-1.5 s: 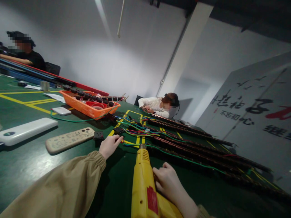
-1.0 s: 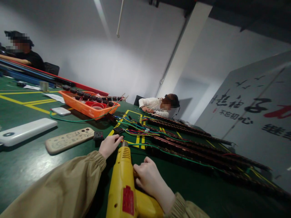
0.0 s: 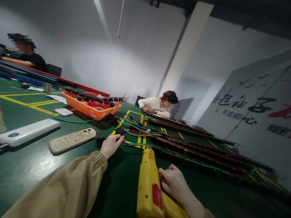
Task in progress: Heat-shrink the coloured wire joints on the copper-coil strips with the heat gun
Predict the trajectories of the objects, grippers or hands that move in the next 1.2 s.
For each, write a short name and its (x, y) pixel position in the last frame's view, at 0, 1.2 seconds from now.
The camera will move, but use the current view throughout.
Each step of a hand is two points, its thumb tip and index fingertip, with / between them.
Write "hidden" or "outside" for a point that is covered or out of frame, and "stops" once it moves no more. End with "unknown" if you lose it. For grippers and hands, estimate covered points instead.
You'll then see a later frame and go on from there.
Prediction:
yellow heat gun: (151, 188) (128, 188)
right hand: (163, 179)/(161, 180) (141, 179)/(140, 177)

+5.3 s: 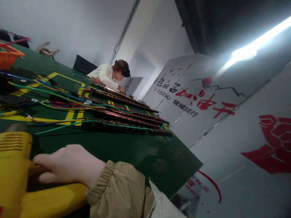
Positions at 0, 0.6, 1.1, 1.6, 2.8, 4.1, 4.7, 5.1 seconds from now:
yellow heat gun: (18, 185) outside (36, 189) (40, 196) (46, 187) (87, 166) (34, 192) (54, 182)
coloured wire leads of a copper-coil strip: (48, 124) (48, 124) (62, 122) (56, 123) (58, 121) (55, 119) (57, 120) (58, 119)
right hand: (30, 184)/(37, 168) (37, 177)/(46, 166) (65, 172)/(69, 163) (65, 177)/(69, 172) (69, 162)/(63, 159) (99, 150)/(92, 148) (61, 161)/(54, 157) (75, 156)/(69, 153)

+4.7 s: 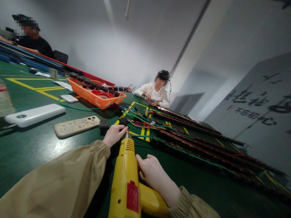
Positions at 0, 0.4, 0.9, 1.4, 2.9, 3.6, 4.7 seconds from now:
yellow heat gun: (128, 183) (136, 182) (160, 181) (155, 180) (142, 182) (160, 182) (157, 183)
left hand: (128, 128)/(122, 135) (128, 128)/(121, 135) (127, 129)/(121, 136) (127, 128)/(121, 136) (127, 128)/(121, 135) (127, 131)/(123, 138) (132, 132)/(131, 130)
right hand: (141, 168)/(136, 163) (148, 168)/(144, 163) (171, 171)/(164, 162) (165, 170)/(158, 163) (153, 170)/(150, 167) (170, 173)/(163, 168) (168, 173)/(163, 172)

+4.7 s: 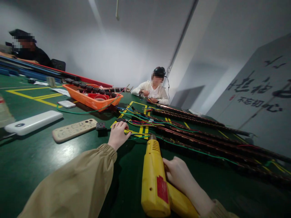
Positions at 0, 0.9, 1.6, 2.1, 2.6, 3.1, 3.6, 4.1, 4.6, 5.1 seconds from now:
yellow heat gun: (157, 179) (128, 171) (146, 173) (154, 173) (154, 173) (140, 172) (124, 168) (139, 171) (153, 174) (143, 172)
left hand: (129, 131)/(128, 130) (129, 124)/(127, 124) (129, 125)/(127, 123) (128, 123)/(127, 124) (126, 123)/(127, 123) (126, 123)/(126, 124) (126, 125)/(125, 123) (127, 126)/(126, 123) (126, 125)/(125, 123) (124, 124)/(125, 124)
right hand: (167, 169)/(162, 168) (139, 159)/(139, 159) (155, 162)/(154, 162) (162, 164)/(159, 160) (160, 147)/(154, 156) (143, 144)/(143, 160) (130, 140)/(130, 155) (143, 144)/(142, 159) (157, 147)/(154, 162) (147, 146)/(147, 161)

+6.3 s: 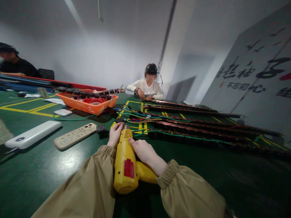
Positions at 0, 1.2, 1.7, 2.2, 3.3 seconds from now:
yellow heat gun: (127, 163) (153, 163) (148, 164) (128, 163) (152, 162)
right hand: (130, 138)/(132, 151) (154, 140)/(152, 152) (148, 139)/(150, 154) (130, 137)/(133, 151) (151, 141)/(153, 149)

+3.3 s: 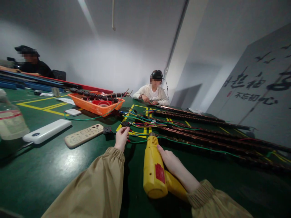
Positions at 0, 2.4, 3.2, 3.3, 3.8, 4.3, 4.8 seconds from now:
yellow heat gun: (156, 169) (159, 171) (138, 170) (134, 170) (135, 171) (157, 174) (156, 174)
left hand: (131, 126)/(129, 128) (130, 129)/(129, 129) (129, 128)/(128, 129) (129, 128)/(129, 129) (129, 128)/(129, 128) (131, 130)/(130, 134) (134, 137)/(134, 131)
right hand: (156, 147)/(157, 155) (160, 149)/(159, 158) (141, 144)/(143, 159) (137, 144)/(139, 159) (139, 144)/(140, 159) (159, 148)/(158, 162) (158, 149)/(158, 163)

